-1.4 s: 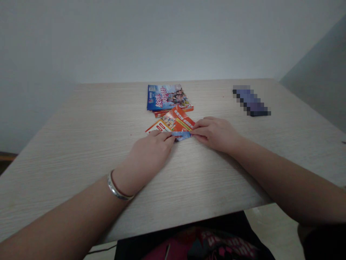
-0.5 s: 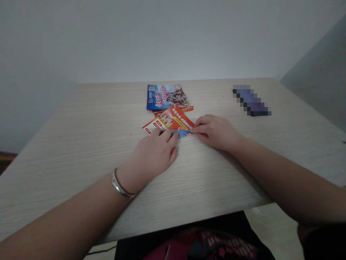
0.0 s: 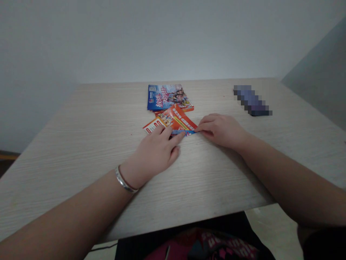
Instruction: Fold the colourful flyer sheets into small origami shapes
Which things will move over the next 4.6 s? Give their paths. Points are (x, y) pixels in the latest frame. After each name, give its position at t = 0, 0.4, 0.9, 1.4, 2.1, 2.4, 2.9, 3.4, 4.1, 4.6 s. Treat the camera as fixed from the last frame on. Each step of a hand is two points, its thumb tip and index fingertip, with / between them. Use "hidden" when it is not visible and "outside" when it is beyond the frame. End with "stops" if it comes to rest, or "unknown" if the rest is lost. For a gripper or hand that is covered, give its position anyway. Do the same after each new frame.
right hand: (201, 131)/(194, 132) (203, 130)/(197, 131) (199, 129)/(202, 133) (203, 131)/(198, 131) (198, 130)/(188, 130) (198, 130)/(188, 130) (202, 129)/(198, 132) (204, 125)/(195, 125) (197, 133)/(192, 134) (197, 136)/(191, 135)

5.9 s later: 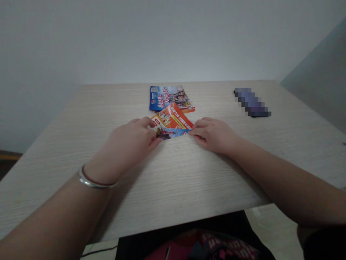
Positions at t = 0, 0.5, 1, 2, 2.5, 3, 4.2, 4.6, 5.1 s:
orange and blue folded flyer: (169, 123) (166, 125) (168, 125) (166, 125) (168, 123) (167, 125) (173, 128) (174, 128) (176, 130)
left hand: (162, 139)/(153, 142) (165, 141)/(166, 139) (177, 141)/(172, 142) (163, 132)/(162, 132) (169, 135)/(168, 135) (170, 140)/(169, 142) (163, 137)/(162, 138) (159, 136)/(158, 135) (164, 137)/(165, 133)
right hand: (195, 136)/(189, 136) (184, 137)/(183, 135) (185, 137)/(183, 138) (198, 126)/(196, 122) (184, 134)/(182, 136) (182, 140)/(180, 143) (198, 142)/(200, 142) (203, 141)/(206, 141) (197, 142)/(198, 143)

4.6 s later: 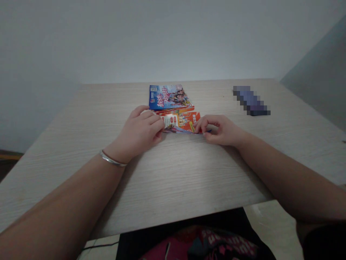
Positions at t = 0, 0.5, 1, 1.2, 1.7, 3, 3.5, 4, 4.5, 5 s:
orange and blue folded flyer: (176, 123) (178, 126) (181, 133) (181, 133) (179, 130) (185, 125) (188, 127) stops
left hand: (161, 131)/(161, 131) (166, 132)/(167, 129) (175, 144)/(173, 140) (178, 147)/(170, 141) (175, 146)/(175, 126) (173, 138)/(171, 139) (172, 139)/(175, 135) (176, 147)/(177, 136) (178, 153)/(180, 138) (178, 153)/(182, 138)
right hand: (204, 136)/(208, 135) (199, 137)/(200, 138) (199, 131)/(188, 128) (202, 132)/(189, 130) (194, 146)/(190, 136) (198, 132)/(202, 137) (195, 122)/(199, 126) (194, 127)/(196, 127) (199, 124)/(198, 125) (186, 131)/(191, 130)

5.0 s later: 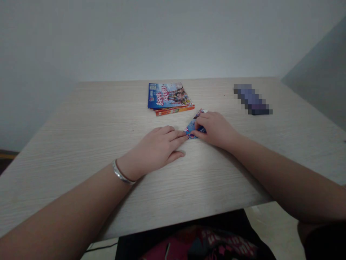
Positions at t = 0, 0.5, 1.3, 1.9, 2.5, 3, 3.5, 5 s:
left hand: (184, 155)/(187, 139) (184, 153)/(186, 138) (182, 153)/(185, 139) (183, 149)/(182, 140) (181, 147)/(186, 139) (185, 151)/(183, 142) stops
right hand: (191, 131)/(196, 130) (192, 129)/(197, 129) (193, 128)/(198, 129) (193, 129)/(198, 130) (194, 129)/(198, 130) (196, 123)/(198, 117) (201, 121)/(200, 120) (205, 128)/(212, 121)

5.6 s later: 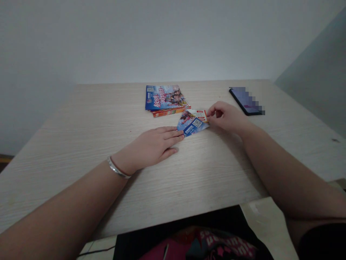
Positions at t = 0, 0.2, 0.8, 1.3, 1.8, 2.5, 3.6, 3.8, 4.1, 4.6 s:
orange and blue folded flyer: (191, 123) (189, 124) (191, 126) (190, 123) (191, 124) (184, 123) (183, 129) (183, 127) (181, 127) (179, 129)
left hand: (178, 151)/(184, 138) (179, 151)/(185, 138) (176, 147)/(177, 143) (183, 145)/(180, 142) (179, 144)/(180, 142) (174, 137)/(172, 136) (172, 137)/(169, 143) (170, 135)/(167, 141) (170, 134)/(171, 132) (171, 139)/(169, 142)
right hand: (206, 119)/(207, 118) (192, 134)/(188, 130) (195, 136)/(189, 137) (195, 136)/(184, 138) (205, 134)/(199, 135) (192, 131)/(186, 131) (200, 126)/(199, 127) (208, 117)/(206, 118) (191, 129)/(188, 131) (184, 137)/(181, 139)

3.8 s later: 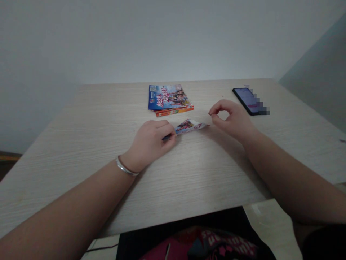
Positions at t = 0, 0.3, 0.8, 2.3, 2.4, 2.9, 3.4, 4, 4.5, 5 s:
orange and blue folded flyer: (187, 127) (184, 127) (182, 129) (192, 132) (191, 132) (189, 130) (188, 129) (185, 131) (179, 135) (179, 136)
left hand: (174, 135)/(171, 141) (173, 133)/(174, 132) (175, 139)/(173, 142) (162, 141)/(162, 143) (162, 141)/(161, 143) (164, 128)/(166, 127) (176, 142)/(183, 137) (177, 144)/(182, 137) (180, 146)/(179, 129) (175, 147)/(184, 132)
right hand: (211, 117)/(210, 118) (194, 129)/(191, 131) (188, 137)/(185, 139) (205, 130)/(211, 129) (204, 131)/(210, 130) (206, 125)/(205, 126) (198, 133)/(196, 130) (199, 132)/(198, 133) (193, 137)/(185, 122) (192, 139)/(185, 126)

